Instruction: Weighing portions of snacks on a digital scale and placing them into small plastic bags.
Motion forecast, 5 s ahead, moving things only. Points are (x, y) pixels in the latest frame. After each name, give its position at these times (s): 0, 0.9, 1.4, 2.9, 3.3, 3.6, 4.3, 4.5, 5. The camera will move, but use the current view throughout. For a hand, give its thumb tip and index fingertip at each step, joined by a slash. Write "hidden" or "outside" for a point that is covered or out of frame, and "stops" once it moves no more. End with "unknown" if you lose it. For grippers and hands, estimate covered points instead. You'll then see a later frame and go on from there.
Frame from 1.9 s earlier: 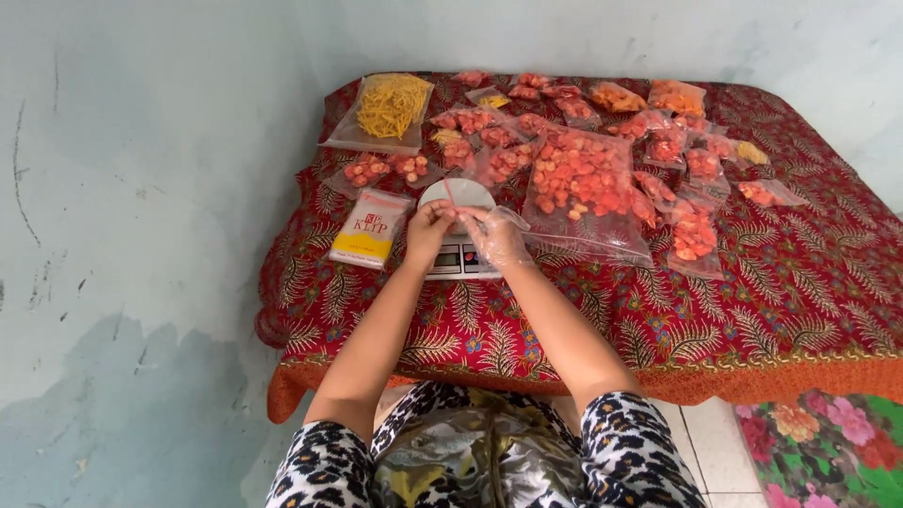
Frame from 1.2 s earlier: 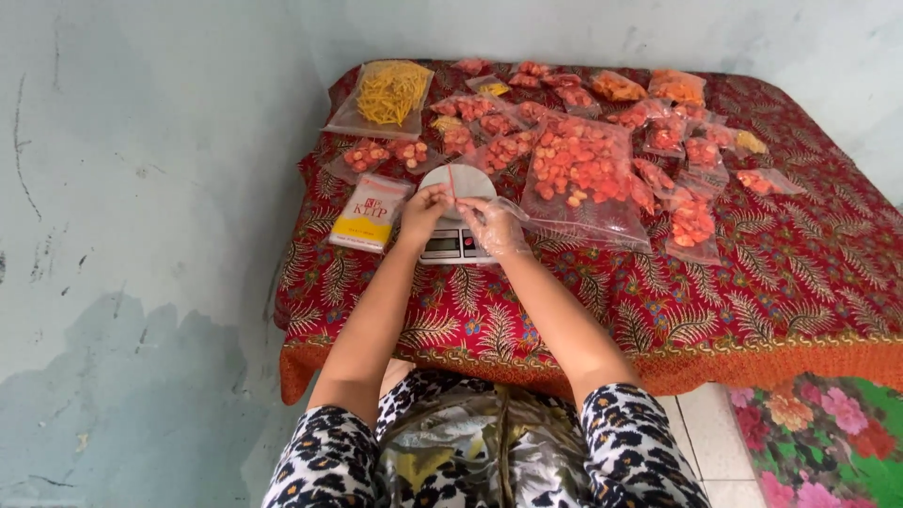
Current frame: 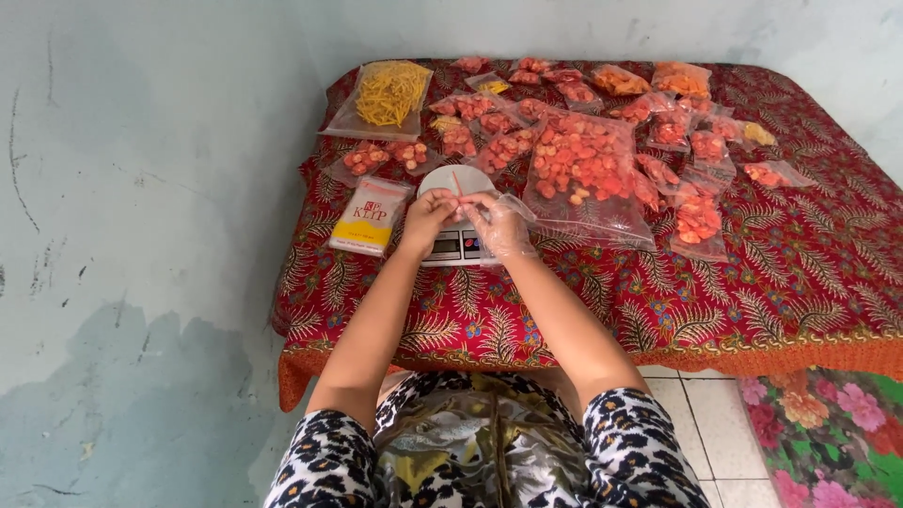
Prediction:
left hand: (453, 201)/(453, 194) (462, 204)/(457, 198) (462, 205)/(461, 203) (457, 209)/(455, 200) (458, 208)/(458, 207) (447, 202)/(440, 199) (451, 205)/(445, 186) (461, 210)/(457, 187) (476, 216)/(471, 188)
right hand: (464, 207)/(462, 202) (475, 208)/(474, 205) (467, 215)/(470, 206) (483, 206)/(479, 204) (464, 221)/(462, 204) (473, 205)/(470, 198) (472, 204)/(460, 195) (478, 206)/(468, 191) (479, 200)/(474, 174)

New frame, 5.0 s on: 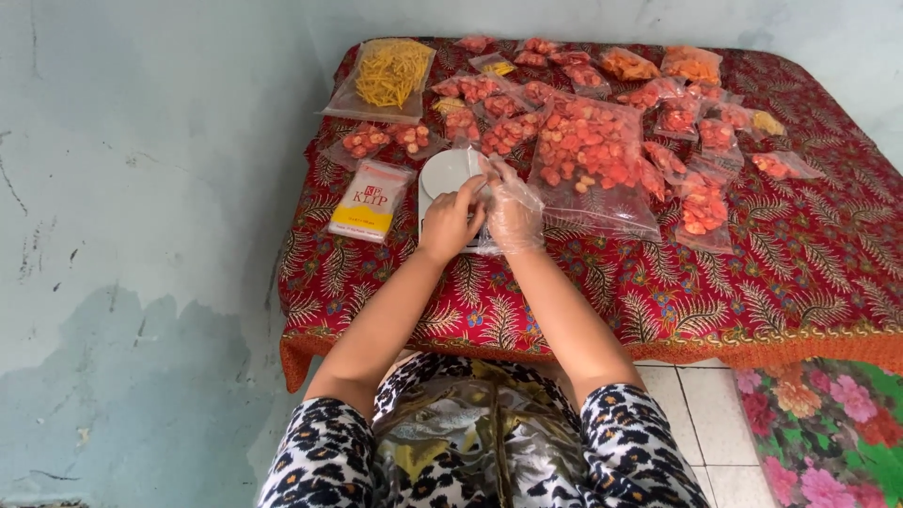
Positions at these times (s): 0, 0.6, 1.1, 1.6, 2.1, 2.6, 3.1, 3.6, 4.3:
small clear zip bag: (476, 168) (457, 168) (455, 169) (475, 210) (465, 204) stops
left hand: (481, 204)/(477, 175) (437, 169)/(427, 154) (422, 165)/(414, 155) (487, 246)/(484, 173) (475, 225)/(471, 186) stops
right hand: (485, 188)/(481, 160) (469, 197)/(482, 155) (475, 201)/(489, 152) (471, 226)/(473, 203) (504, 208)/(514, 220) (533, 213)/(545, 218) (562, 202)/(564, 196) (545, 186)/(556, 168) (545, 193)/(543, 187)

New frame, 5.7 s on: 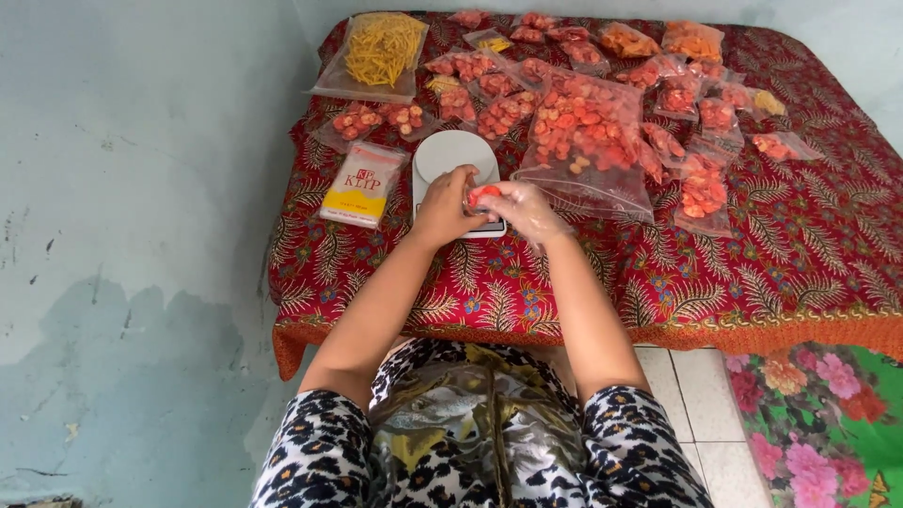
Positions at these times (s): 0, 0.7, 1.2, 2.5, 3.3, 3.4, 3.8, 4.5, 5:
right hand: (482, 198)/(478, 189) (482, 199)/(480, 194) (481, 204)/(478, 197) (554, 180)/(571, 169) (558, 183)/(565, 173) (562, 181)/(569, 175) (556, 173)/(564, 172) (560, 171)/(569, 169) (556, 190)/(555, 188)

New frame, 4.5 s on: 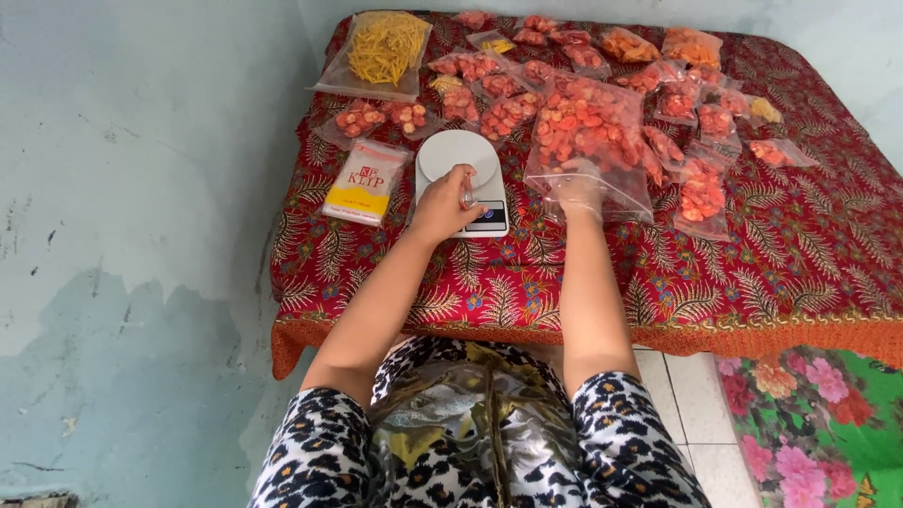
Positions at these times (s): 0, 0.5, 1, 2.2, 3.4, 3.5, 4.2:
handful of red round snacks: hidden (559, 194) (509, 197) (481, 204) hidden hidden hidden
left hand: (479, 213)/(471, 176) (477, 210)/(466, 171) (484, 216)/(473, 175) (485, 217)/(479, 176) (491, 214)/(483, 184) (489, 208)/(480, 185) (480, 179)/(465, 163)
right hand: (555, 173)/(564, 171) (552, 191)/(551, 188) (504, 196)/(503, 190) (480, 198)/(477, 185) (496, 181)/(498, 169) (497, 180)/(499, 168) (496, 187)/(494, 180)

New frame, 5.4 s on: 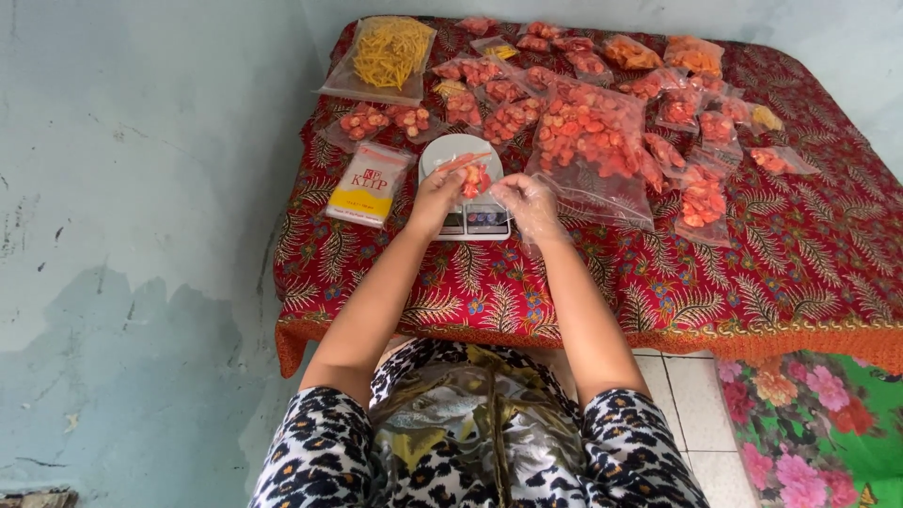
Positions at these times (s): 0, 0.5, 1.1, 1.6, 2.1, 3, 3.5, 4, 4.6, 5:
left hand: (466, 170)/(469, 157) (480, 191)/(476, 169) (483, 192)/(482, 168) (489, 197)/(486, 169) (475, 176)/(476, 180) (457, 167)/(462, 161) (454, 170)/(459, 163) (456, 174)/(461, 169) stops
right hand: (492, 190)/(497, 185) (495, 189)/(494, 176) (497, 186)/(498, 180) (501, 180)/(501, 174) (507, 172)/(505, 173) (569, 185)/(577, 190) (549, 196)/(556, 175) (545, 178)/(552, 153) (542, 181)/(549, 154) (546, 180)/(547, 168)

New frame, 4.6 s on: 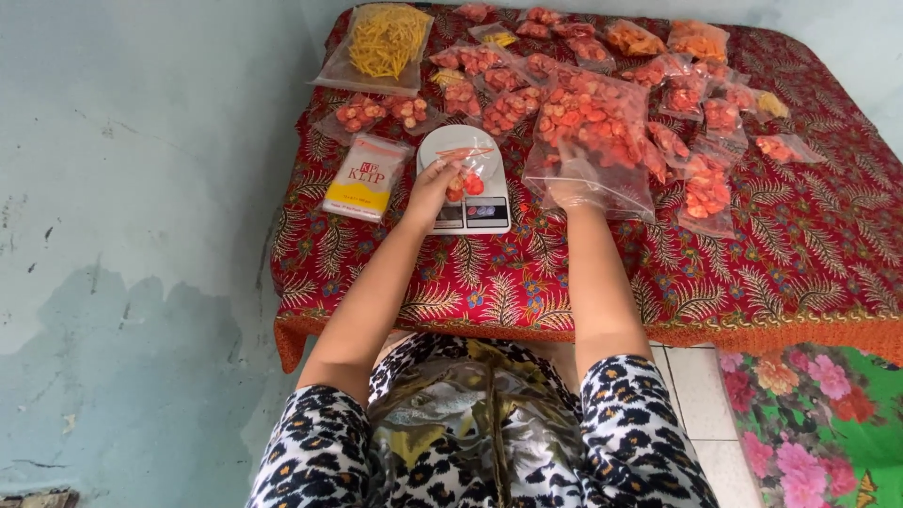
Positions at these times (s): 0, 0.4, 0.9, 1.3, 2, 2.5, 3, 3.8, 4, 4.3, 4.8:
small clear zip bag: (464, 174) (466, 173) (467, 176) (467, 177) (482, 199) (484, 200) (485, 195) (486, 195) (486, 195) (487, 199) (493, 197)
handful of red round snacks: hidden hidden (565, 165) (560, 191) (527, 184) (521, 175) (499, 182) (497, 178) (499, 179) (489, 186) hidden
left hand: (454, 164)/(459, 159) (456, 164)/(461, 160) (456, 166)/(461, 162) (456, 165)/(462, 161) (496, 205)/(464, 149) (494, 218)/(471, 152) (496, 213)/(472, 145) (497, 210)/(473, 146) (495, 210)/(471, 145) (498, 213)/(479, 149) (502, 216)/(487, 163)
right hand: (543, 170)/(551, 142) (547, 169)/(548, 156) (575, 161)/(568, 158) (554, 196)/(558, 188) (520, 188)/(516, 188) (514, 178)/(512, 175) (493, 186)/(494, 189) (498, 176)/(493, 183) (497, 179)/(497, 182) (487, 191)/(487, 196) (507, 171)/(504, 179)

